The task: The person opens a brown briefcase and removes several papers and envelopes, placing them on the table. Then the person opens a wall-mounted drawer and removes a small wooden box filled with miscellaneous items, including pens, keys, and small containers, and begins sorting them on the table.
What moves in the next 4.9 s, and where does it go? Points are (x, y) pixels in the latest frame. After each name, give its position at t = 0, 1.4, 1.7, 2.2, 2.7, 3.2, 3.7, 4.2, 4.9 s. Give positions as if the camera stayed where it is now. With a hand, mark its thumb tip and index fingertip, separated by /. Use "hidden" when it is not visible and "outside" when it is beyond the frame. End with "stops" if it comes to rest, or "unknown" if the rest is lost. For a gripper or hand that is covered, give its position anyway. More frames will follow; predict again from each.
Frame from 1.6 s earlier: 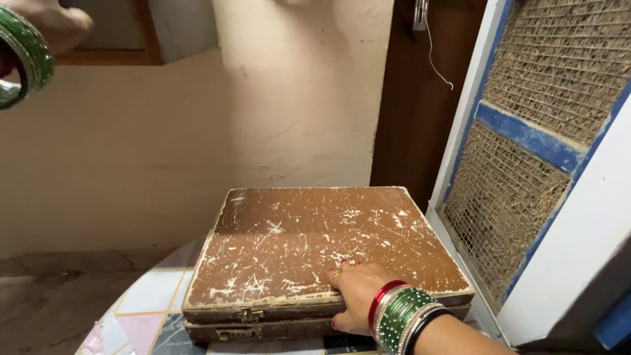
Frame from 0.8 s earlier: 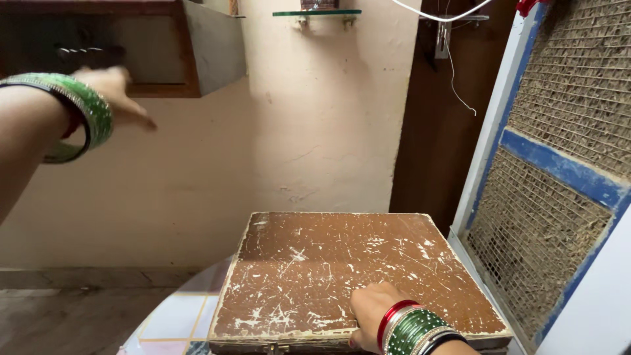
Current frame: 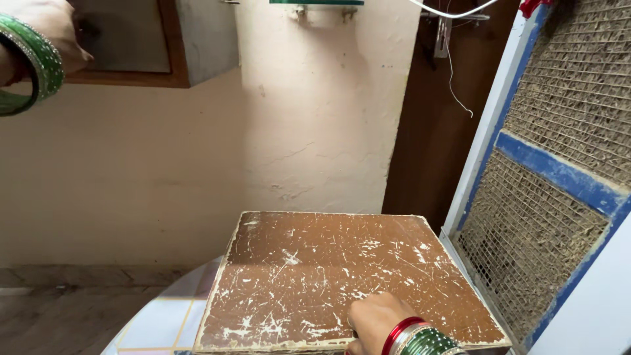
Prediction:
wooden drawer: (104, 37) outside outside outside hidden hidden outside outside outside
left hand: (93, 92)/(56, 40) (28, 113)/outside (14, 123)/outside outside outside outside outside outside outside
right hand: outside/(370, 338) outside/(367, 338) outside/(360, 339) outside/(350, 315) outside/(350, 309) (407, 271)/(355, 295) (460, 332)/(438, 338) (478, 335)/(464, 337) (463, 339)/(456, 338)

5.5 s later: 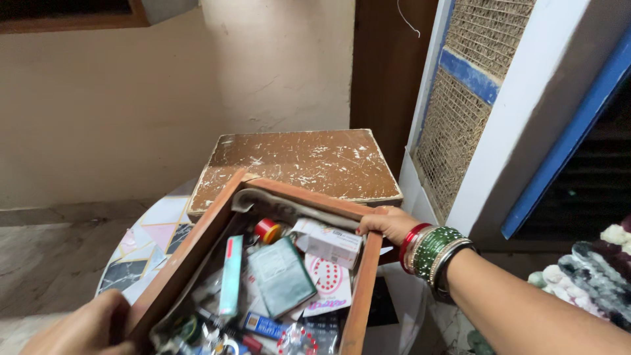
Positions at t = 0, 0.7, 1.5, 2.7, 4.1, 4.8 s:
wooden drawer: (268, 286) (286, 305) (293, 300) (286, 305) (312, 292) (306, 285)
left hand: (141, 330)/(129, 315) (171, 339)/(148, 334) (216, 313)/(192, 310) (220, 300)/(199, 300) (250, 295)/(233, 295) (180, 326)/(152, 310)
right hand: (358, 226)/(360, 224) (352, 253)/(356, 245) (357, 270)/(351, 222) (358, 264)/(354, 220) (315, 275)/(322, 226) (310, 296)/(318, 254)

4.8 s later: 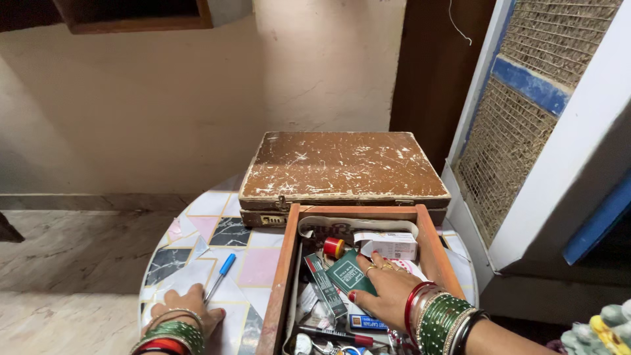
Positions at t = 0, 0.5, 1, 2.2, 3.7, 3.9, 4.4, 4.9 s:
green pocket notebook: (351, 277) (351, 277) (351, 277) (348, 288) (147, 258) (179, 276) (168, 283) (168, 283)
slim teal cosmetic box: (325, 286) (325, 286) (315, 272) (209, 249) (200, 277) stops
small pale green eraser: hidden hidden (239, 295) (230, 306) stops
white medicine box: (386, 246) (386, 246) (386, 246) (386, 246) (386, 246) (386, 246) (372, 251) (377, 249)
left hand: (223, 312)/(197, 293) (227, 310)/(218, 300) (250, 302)/(243, 289) (211, 268)/(195, 247) (137, 276)/(122, 259) (167, 284)/(162, 264) (198, 264)/(194, 245) (208, 258)/(209, 242)
right hand: (355, 297)/(363, 256) (353, 293)/(360, 254) (325, 311)/(332, 266) (341, 269)/(356, 262) (296, 269)/(300, 233) (305, 271)/(307, 233) (387, 244)/(387, 219) (392, 263)/(390, 222)

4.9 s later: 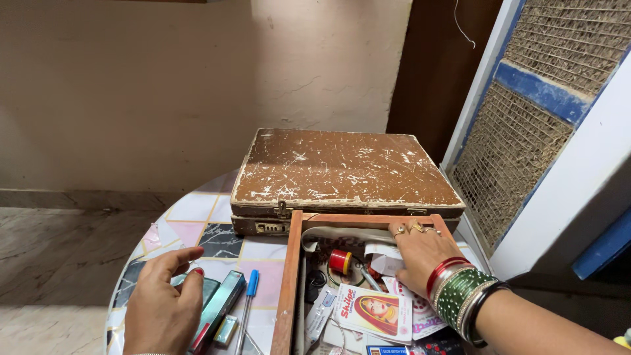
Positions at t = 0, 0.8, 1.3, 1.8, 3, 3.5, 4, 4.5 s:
white medicine box: (387, 260) (359, 254) (304, 264) (238, 235) (270, 295) stops
pink and white Shilpe bindi packet: (419, 308) hidden hidden hidden hidden (352, 239) (307, 264) (275, 261)
bindi packet with red-veiled woman picture: (375, 313) (375, 313) (375, 313) (375, 313) (375, 313) (375, 313) (364, 311) (356, 311)
left hand: (197, 270)/(198, 251) (229, 261)/(230, 243) (306, 297)/(296, 248) (252, 263)/(231, 239) (246, 268)/(236, 250) (260, 257)/(251, 228) (280, 273)/(280, 252) (247, 266)/(259, 248)
right hand: (400, 274)/(397, 230) (355, 276)/(357, 238) (316, 283)/(301, 246) (321, 279)/(312, 240) (384, 291)/(395, 282) (362, 240)/(355, 236) (313, 290)/(306, 246) (374, 315)/(369, 289)

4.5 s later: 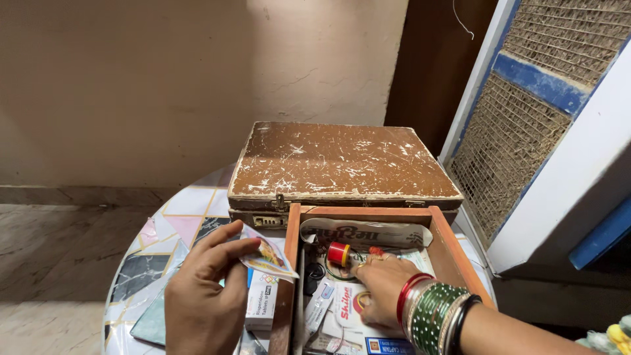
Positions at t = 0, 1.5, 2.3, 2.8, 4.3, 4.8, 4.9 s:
pink and white Shilpe bindi packet: (266, 256) (258, 249) (254, 248) (283, 262) (274, 259) (190, 277) (209, 293)
bindi packet with red-veiled woman picture: (353, 305) (289, 274) (279, 283) hidden hidden hidden hidden
white-backed bindi packet: hidden (385, 318) (362, 286) (361, 289) (315, 280) (224, 300) (234, 311)
left hand: (240, 262)/(252, 243) (261, 259)/(267, 255) (254, 257)/(260, 252) (286, 268)/(291, 261) (279, 264)/(275, 245) (193, 273)/(170, 265) (205, 286)/(181, 265)
right hand: (370, 309)/(365, 283) (330, 274)/(340, 263) (366, 270)/(366, 255) (347, 257)/(347, 255) (293, 242)/(288, 235) (331, 248)/(333, 250) (341, 259)/(343, 254)

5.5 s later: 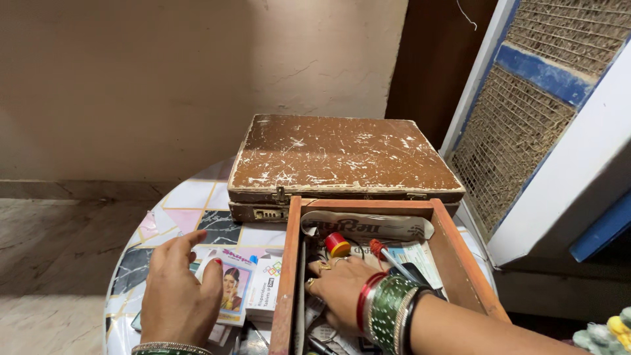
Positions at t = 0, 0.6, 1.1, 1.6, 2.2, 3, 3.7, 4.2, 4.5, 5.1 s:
small white ointment tube: (327, 253) (332, 213) (232, 259) (246, 303) (246, 303) (246, 303) (246, 303) hidden hidden hidden
black and maroon cosmetic pencil: hidden (341, 344) (341, 344) (326, 327) (285, 236) (240, 272) (234, 324) hidden hidden hidden
white card in clear sleeve: (356, 307) (356, 307) (356, 307) (356, 307) (352, 301) (349, 295) (371, 276) (316, 268) (295, 262) (293, 261)
bindi packet with red and gold portrait: hidden hidden hidden hidden hidden hidden (364, 314) (364, 314) (364, 314) (372, 300)
left hand: (216, 261)/(201, 234) (251, 240)/(247, 223) (220, 248)/(220, 245) (224, 260)/(212, 247) (292, 256)/(284, 239) (236, 275)/(218, 256) (241, 251)/(230, 237) (296, 252)/(294, 240) (275, 250)/(275, 244) (276, 248)/(274, 243)
right hand: (336, 312)/(315, 293) (335, 223)/(326, 215) (311, 267)/(312, 271) (344, 339)/(349, 323) (301, 246)/(290, 242) (348, 325)/(371, 285) (364, 251)/(376, 249) (326, 233)/(326, 229) (340, 268)/(362, 256) (369, 271)/(371, 262)

